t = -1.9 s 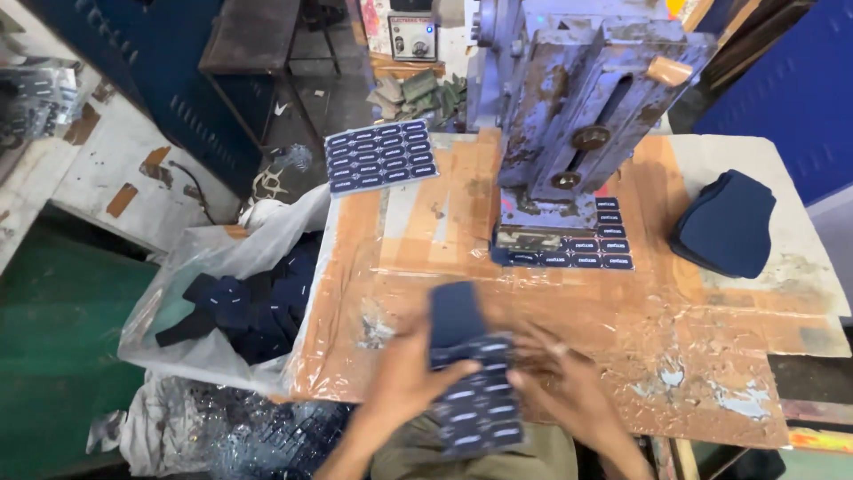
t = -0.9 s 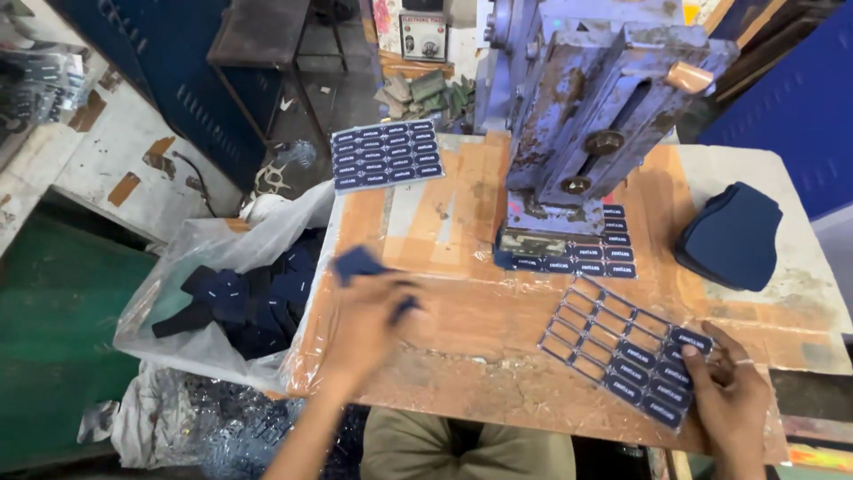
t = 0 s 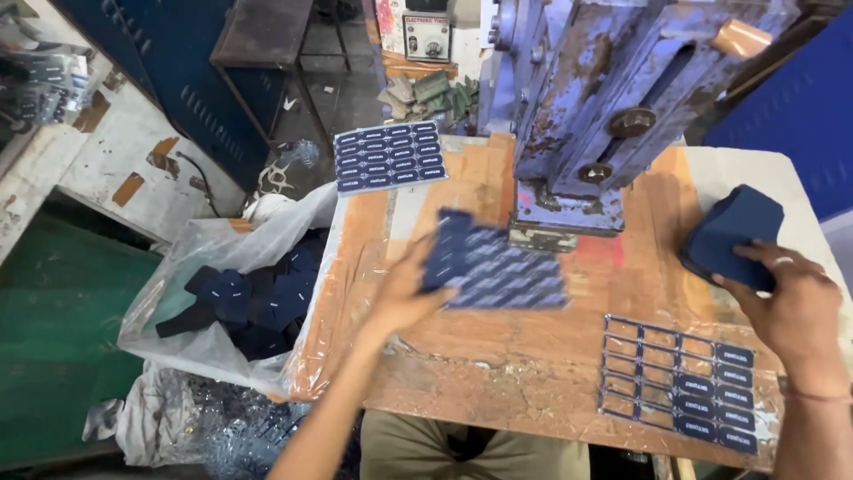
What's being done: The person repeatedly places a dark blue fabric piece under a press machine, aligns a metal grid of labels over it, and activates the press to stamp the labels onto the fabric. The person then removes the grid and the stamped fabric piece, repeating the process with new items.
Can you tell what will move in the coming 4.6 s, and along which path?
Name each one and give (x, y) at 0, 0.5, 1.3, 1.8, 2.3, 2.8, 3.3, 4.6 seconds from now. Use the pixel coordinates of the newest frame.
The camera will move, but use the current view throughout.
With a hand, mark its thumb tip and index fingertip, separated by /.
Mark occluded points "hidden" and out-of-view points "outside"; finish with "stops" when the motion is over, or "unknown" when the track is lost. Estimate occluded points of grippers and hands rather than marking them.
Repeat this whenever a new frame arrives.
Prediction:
navy label grid sheet, mostly used: (677, 383) (677, 383) (677, 383) (689, 420) (510, 265) (511, 264) (516, 266) (518, 264)
navy label grid sheet, mostly full: (500, 267) (407, 302) (364, 301) (364, 301) (364, 301) (364, 301) (364, 301) (508, 339)
dark blue fabric piece: (450, 253) (358, 290) (313, 294) (313, 294) (313, 294) (313, 294) (313, 294) (476, 352)
dark blue fabric piece: (736, 235) (532, 330) (535, 263) (530, 265) (534, 271) stops
left hand: (455, 290)/(435, 232) (361, 321)/(339, 283) (510, 313)/(506, 274) (510, 317)/(504, 278) (515, 330)/(501, 280) (511, 319)/(503, 270) (511, 324)/(502, 275) (498, 328)/(490, 301)
right hand: (721, 275)/(750, 252) (527, 425)/(546, 368) (528, 328)/(537, 289) (719, 443)/(721, 417) (565, 284)/(569, 256) (556, 287)/(569, 255) (558, 291)/(570, 259) (540, 351)/(529, 321)

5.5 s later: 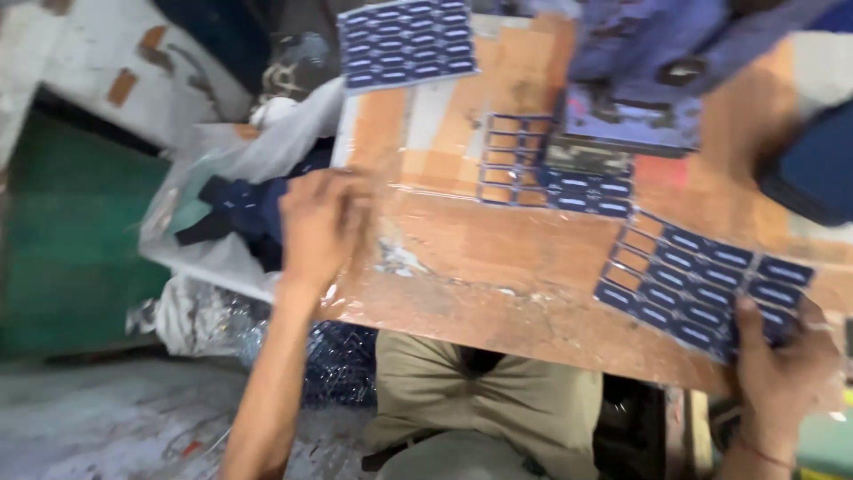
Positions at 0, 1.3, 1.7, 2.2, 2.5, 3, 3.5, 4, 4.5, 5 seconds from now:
navy label grid sheet, mostly used: (553, 173) (363, 181) (347, 203) (347, 203) (347, 203) (347, 203) (347, 203) (347, 203) (347, 203) (335, 245)
navy label grid sheet, mostly full: (704, 287) (749, 311) (749, 311) (764, 333) (734, 285) (632, 147) (633, 147) (637, 152) (648, 148) (644, 146)
dark blue fabric piece: (576, 187) (343, 151) (336, 164) (336, 164) (336, 164) (336, 164) (336, 164) (336, 164) (336, 164) (305, 207)
dark blue fabric piece: (816, 163) (575, 247) (560, 169) stops
left hand: (362, 202)/(364, 185) (394, 240)/(363, 193) (532, 234)/(530, 176) (538, 237)/(532, 183) (539, 238)/(532, 180) (540, 234)/(526, 176) (544, 235)/(534, 173) (546, 237)/(536, 175) (536, 241)/(529, 173) (341, 256)/(307, 214)
right hand: (739, 303)/(760, 306) (541, 361)/(580, 299) (559, 241)/(579, 188) (797, 350)/(840, 342) (761, 323)/(778, 310) (663, 150)/(663, 148) (663, 150)/(665, 152) (665, 151)/(667, 154) (676, 160)/(678, 154) (619, 331)/(637, 281)

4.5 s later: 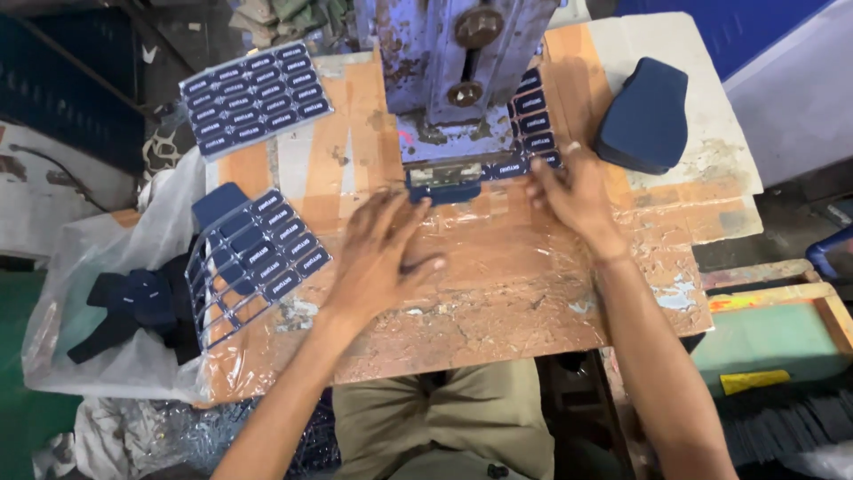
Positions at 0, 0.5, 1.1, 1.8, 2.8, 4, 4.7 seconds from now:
navy label grid sheet, mostly used: (256, 267) (248, 318) (404, 320) (552, 251) (601, 276) stops
navy label grid sheet, mostly full: (501, 157) (496, 157) (496, 157) (496, 157) (324, 235) (250, 258) (250, 258)
dark blue fabric piece: (236, 233) (204, 289) (418, 261) (192, 276) hidden hidden hidden
dark blue fabric piece: (446, 192) (446, 192) (446, 192) (446, 192) (273, 257) (189, 288) (189, 288)
dark blue fabric piece: (645, 113) (645, 113) (645, 113) (645, 113) (644, 100) (434, 185) (439, 180)
left hand: (440, 260)/(416, 200) (253, 328)/(212, 294) (411, 232)/(418, 254) (224, 263)/(212, 241) (281, 293)/(252, 251) (438, 245)/(424, 200) (436, 243)/(418, 194)
right hand: (539, 157)/(540, 151) (532, 321)/(533, 273) (468, 316)/(464, 302) (615, 244)/(625, 220) (681, 146)/(692, 144) (462, 229)/(453, 206) (504, 294)/(477, 276)

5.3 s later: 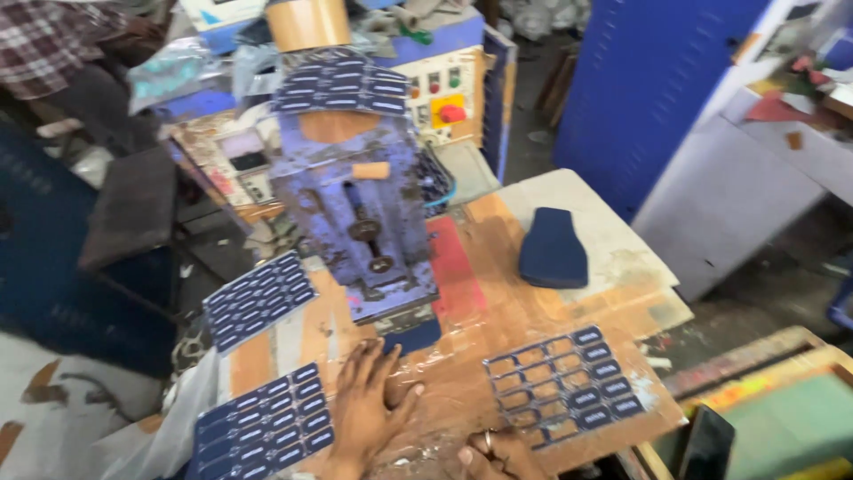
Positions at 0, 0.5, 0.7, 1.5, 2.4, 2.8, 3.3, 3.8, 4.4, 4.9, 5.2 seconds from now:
navy label grid sheet, mostly used: (562, 387) (562, 387) (562, 387) (562, 387) (562, 387) (562, 387) (560, 387) (555, 435) (399, 335) (395, 337) (394, 339)
left hand: (418, 387)/(395, 348) (428, 393)/(401, 353) (430, 396)/(403, 354) (431, 398)/(405, 356) (430, 401)/(404, 358) (428, 398)/(404, 356) (423, 399)/(401, 359) (428, 396)/(402, 355) stops
right hand: (464, 455)/(485, 475) (466, 462)/(488, 466) (468, 460)/(487, 467) (470, 457)/(485, 472) (467, 464)/(477, 467) (462, 466)/(471, 468) (590, 388)/(630, 351) (577, 434)/(573, 413) (453, 325)/(450, 311) (451, 331)/(448, 320) (451, 331)/(445, 320)

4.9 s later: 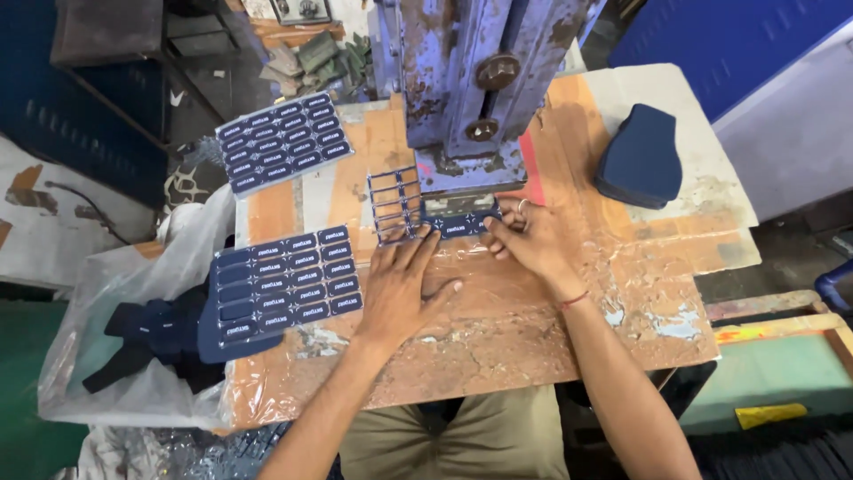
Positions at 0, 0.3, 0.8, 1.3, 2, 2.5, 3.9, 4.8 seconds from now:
navy label grid sheet, mostly used: (433, 216) (432, 218) (436, 215) (437, 220) (439, 213) (439, 213) (439, 213) (290, 275)
navy label grid sheet, mostly full: (287, 284) (287, 284) (287, 284) (287, 284) (287, 284) (326, 372) (598, 268) (627, 292)
dark blue fabric piece: (237, 312) (237, 312) (237, 312) (237, 312) (237, 312) (305, 376) (205, 315) hidden
dark blue fabric piece: (460, 224) (460, 224) (460, 224) (460, 224) (460, 224) (460, 224) (460, 224) (291, 262)
left hand: (460, 284)/(432, 232) (461, 284)/(432, 232) (462, 284)/(435, 230) (462, 287)/(435, 235) (372, 309)/(324, 258) (350, 387)/(251, 327) (305, 282)/(296, 255) (300, 331)/(293, 292)
right hand: (489, 222)/(485, 210) (489, 223)/(483, 209) (490, 223)/(486, 210) (490, 226)/(488, 212) (532, 309)/(529, 300) (480, 376)/(489, 299) (631, 282)/(645, 274) (673, 176)/(679, 174)

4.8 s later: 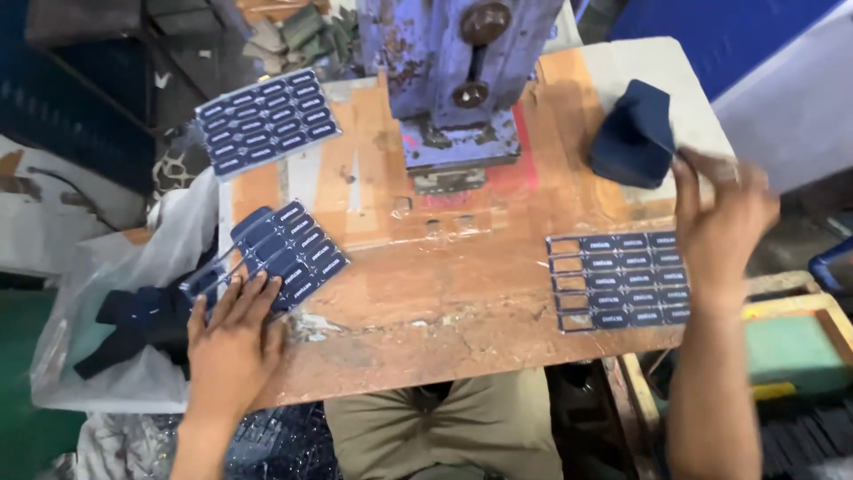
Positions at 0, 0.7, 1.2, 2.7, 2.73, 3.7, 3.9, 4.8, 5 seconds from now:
navy label grid sheet, mostly used: (269, 264) (271, 274) (271, 274) (271, 274) (271, 274) (376, 331) (414, 326) (586, 287) (587, 285)
navy label grid sheet, mostly full: (624, 280) (624, 280) (667, 300) (473, 225) stops
dark blue fabric piece: (269, 251) (266, 249) (266, 249) (266, 249) (266, 249) (353, 308) (403, 290) (240, 280) (175, 308)
dark blue fabric piece: (637, 129) (448, 203) stops
left hand: (282, 322)/(273, 281) (442, 264)/(428, 216) (442, 262)/(424, 217) (414, 276)/(421, 221) (414, 277)/(421, 221) (386, 344)/(322, 264) (404, 286)/(351, 228) (315, 287)/(314, 267) (316, 269)/(307, 228)
right hand: (676, 161)/(682, 158) (458, 263)/(463, 218) (699, 300)/(712, 297) (515, 221)/(531, 181) (515, 222)/(531, 182) (451, 351)/(455, 282) (463, 291)/(464, 280) (642, 282)/(645, 267) (628, 271)/(639, 258)

